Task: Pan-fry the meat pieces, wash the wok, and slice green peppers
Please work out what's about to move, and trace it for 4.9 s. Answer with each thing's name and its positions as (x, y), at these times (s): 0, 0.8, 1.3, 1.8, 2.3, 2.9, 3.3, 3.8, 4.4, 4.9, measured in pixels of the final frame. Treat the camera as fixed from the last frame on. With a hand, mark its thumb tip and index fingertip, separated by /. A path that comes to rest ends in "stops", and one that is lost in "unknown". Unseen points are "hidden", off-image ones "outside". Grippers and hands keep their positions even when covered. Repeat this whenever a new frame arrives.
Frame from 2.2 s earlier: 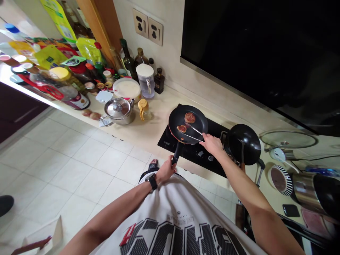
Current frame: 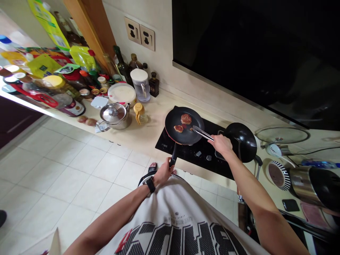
metal tongs: (204, 134) (206, 136) (207, 133) (195, 125) (201, 123) (194, 123) (191, 122) (186, 123) (201, 123) (206, 127)
larger piece of meat: (186, 119) (186, 119) (186, 119) (185, 119) (189, 117) (183, 116) (180, 116) (175, 118) (190, 119) (192, 124)
right hand: (208, 140)/(212, 140) (208, 141)/(212, 141) (210, 139)/(215, 140) (199, 133)/(203, 132) (203, 131)/(208, 131) (196, 130)/(200, 129) (193, 129)/(197, 129) (189, 129)/(193, 127) (202, 129)/(207, 130) (208, 133)/(212, 134)

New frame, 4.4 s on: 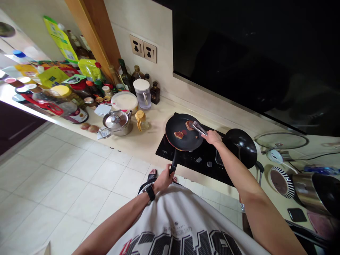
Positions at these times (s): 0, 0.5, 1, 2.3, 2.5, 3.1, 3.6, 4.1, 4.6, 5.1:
right hand: (202, 135)/(206, 136) (208, 139)/(211, 140) (208, 140)/(210, 139) (208, 141)/(209, 141) (207, 142)/(208, 141) (208, 141)/(209, 141) (206, 139)/(208, 138) (206, 139)/(208, 139) (207, 140)/(209, 140) (204, 141)/(206, 141)

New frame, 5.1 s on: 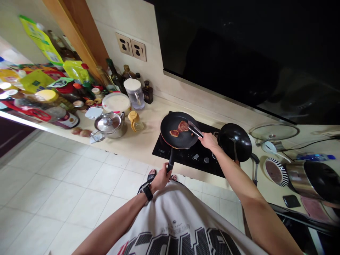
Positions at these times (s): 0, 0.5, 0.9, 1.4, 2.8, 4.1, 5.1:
metal tongs: (195, 130) (198, 128) (198, 133) (197, 130) (184, 123) (192, 139) (181, 127)
larger piece of meat: (183, 126) (184, 126) (184, 126) (178, 123) (170, 125) (176, 138) (172, 125)
smaller piece of meat: (174, 132) (174, 132) (174, 132) (174, 132) (174, 132) (183, 143) (183, 143)
right hand: (200, 138)/(202, 137) (201, 136)/(204, 136) (203, 140)/(206, 139) (201, 138)/(204, 136) (188, 130)/(189, 130) (198, 146)/(200, 143) (185, 133)/(188, 131)

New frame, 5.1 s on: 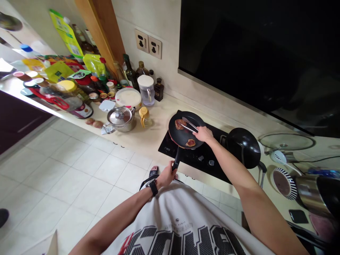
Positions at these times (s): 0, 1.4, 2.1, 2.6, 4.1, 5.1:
metal tongs: (190, 127) (192, 125) (190, 125) (192, 123) (202, 140) (189, 127)
larger piece of meat: (180, 124) (180, 124) (180, 124) (180, 124) (190, 133) (180, 123)
right hand: (193, 133)/(196, 131) (195, 132)/(198, 131) (192, 131)/(196, 130) (194, 130)/(197, 129) (207, 146)/(209, 146) (191, 134)/(195, 133)

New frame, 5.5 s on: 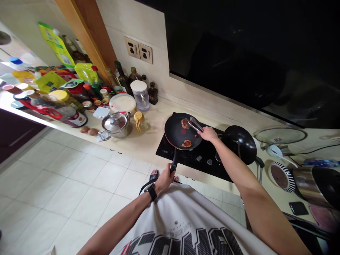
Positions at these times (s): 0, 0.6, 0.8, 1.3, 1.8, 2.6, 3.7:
metal tongs: (197, 125) (203, 132) (203, 134) (196, 131) (201, 136) (188, 139) (206, 137)
smaller piece of meat: (186, 144) (186, 144) (186, 144) (186, 144) (186, 144) (175, 136) (174, 135)
right hand: (197, 132)/(201, 132) (206, 138)/(209, 140) (207, 140)/(209, 141) (200, 136)/(203, 136) (207, 141)/(208, 140) (196, 145)/(198, 141) (211, 143)/(214, 143)

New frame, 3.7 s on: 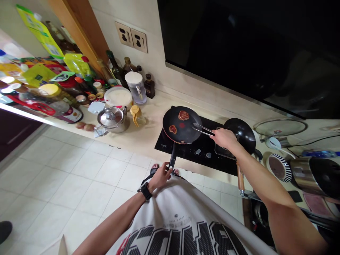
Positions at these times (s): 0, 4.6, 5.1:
metal tongs: (205, 130) (201, 139) (197, 139)
smaller piece of meat: (172, 129) (188, 134) (175, 135)
left hand: (173, 168)/(171, 166) (138, 206)/(151, 190) (139, 206)/(152, 191)
right hand: (209, 136)/(213, 136) (204, 147)/(204, 147) (202, 148)/(201, 146)

